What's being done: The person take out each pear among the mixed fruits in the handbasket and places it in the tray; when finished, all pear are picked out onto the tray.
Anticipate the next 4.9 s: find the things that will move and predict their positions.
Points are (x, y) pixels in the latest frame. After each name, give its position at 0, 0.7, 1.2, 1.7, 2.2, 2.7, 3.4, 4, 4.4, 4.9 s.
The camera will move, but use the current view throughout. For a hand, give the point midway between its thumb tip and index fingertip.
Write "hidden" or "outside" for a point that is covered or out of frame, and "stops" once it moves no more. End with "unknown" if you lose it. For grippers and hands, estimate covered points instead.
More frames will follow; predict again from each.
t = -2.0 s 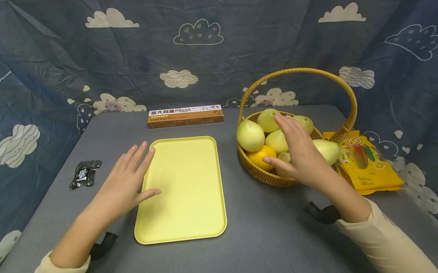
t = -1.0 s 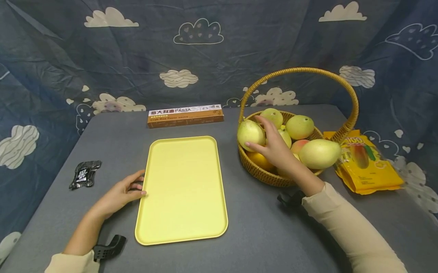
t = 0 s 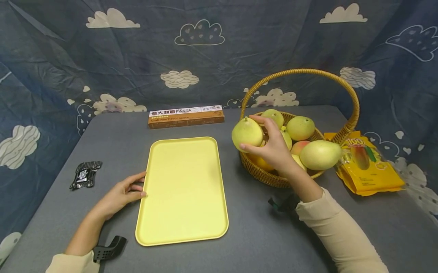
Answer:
pale green pear: (247, 135) (184, 141) (175, 150) (173, 146) stops
right hand: (251, 132) (189, 139) (179, 146) (178, 142) (189, 137) (253, 137) (337, 140) (339, 146) (332, 151) (325, 151)

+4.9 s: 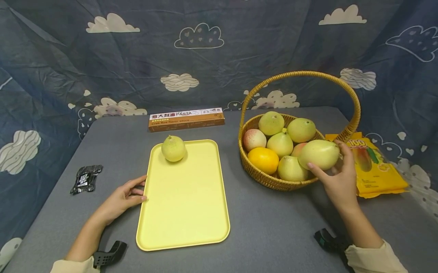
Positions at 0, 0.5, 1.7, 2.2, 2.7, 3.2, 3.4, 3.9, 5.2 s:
pale green pear: (319, 155) (287, 149) (198, 146) stops
right hand: (326, 153) (294, 149) (203, 143) (203, 142) (214, 136) (260, 129) (273, 120) (278, 111) (273, 121)

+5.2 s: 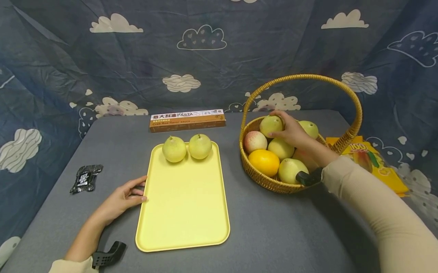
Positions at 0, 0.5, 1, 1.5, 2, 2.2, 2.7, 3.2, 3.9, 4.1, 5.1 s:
pale green pear: (272, 126) (269, 123) (271, 123) (267, 133) (213, 148) (190, 158) (179, 174) stops
right hand: (275, 123) (274, 122) (275, 120) (270, 129) (218, 145) (196, 153) (183, 169) (181, 170) (236, 151) (260, 144) (311, 128)

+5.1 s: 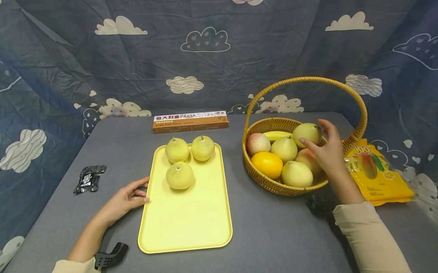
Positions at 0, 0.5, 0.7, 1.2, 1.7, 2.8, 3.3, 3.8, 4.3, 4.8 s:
pale green pear: (307, 135) (306, 135) (306, 135) (309, 135) (269, 147) (212, 175) (206, 172) stops
right hand: (315, 130) (313, 129) (312, 130) (313, 130) (274, 144) (217, 172) (212, 169) (247, 163) (291, 164) (293, 168)

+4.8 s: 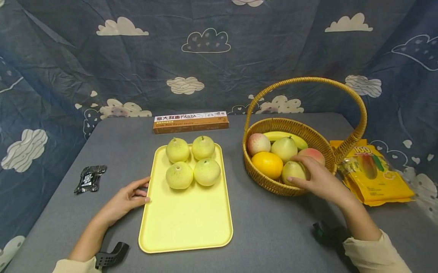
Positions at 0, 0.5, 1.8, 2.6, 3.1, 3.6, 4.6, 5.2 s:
pale green pear: (295, 174) (295, 174) (214, 191) (186, 209) (181, 210) stops
right hand: (294, 168) (292, 169) (218, 187) (188, 205) (191, 198) (257, 157) (292, 138) (290, 142)

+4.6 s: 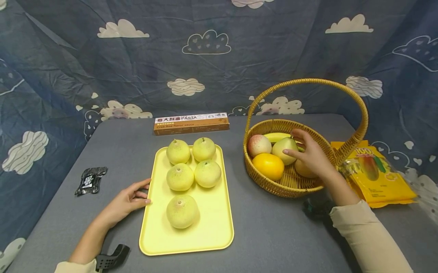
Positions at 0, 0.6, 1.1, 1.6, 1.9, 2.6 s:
pale green pear: (285, 151) (284, 151) (284, 151) (287, 147) (288, 141) (232, 190)
right hand: (293, 140) (291, 143) (289, 147) (293, 144) (293, 139) (237, 187)

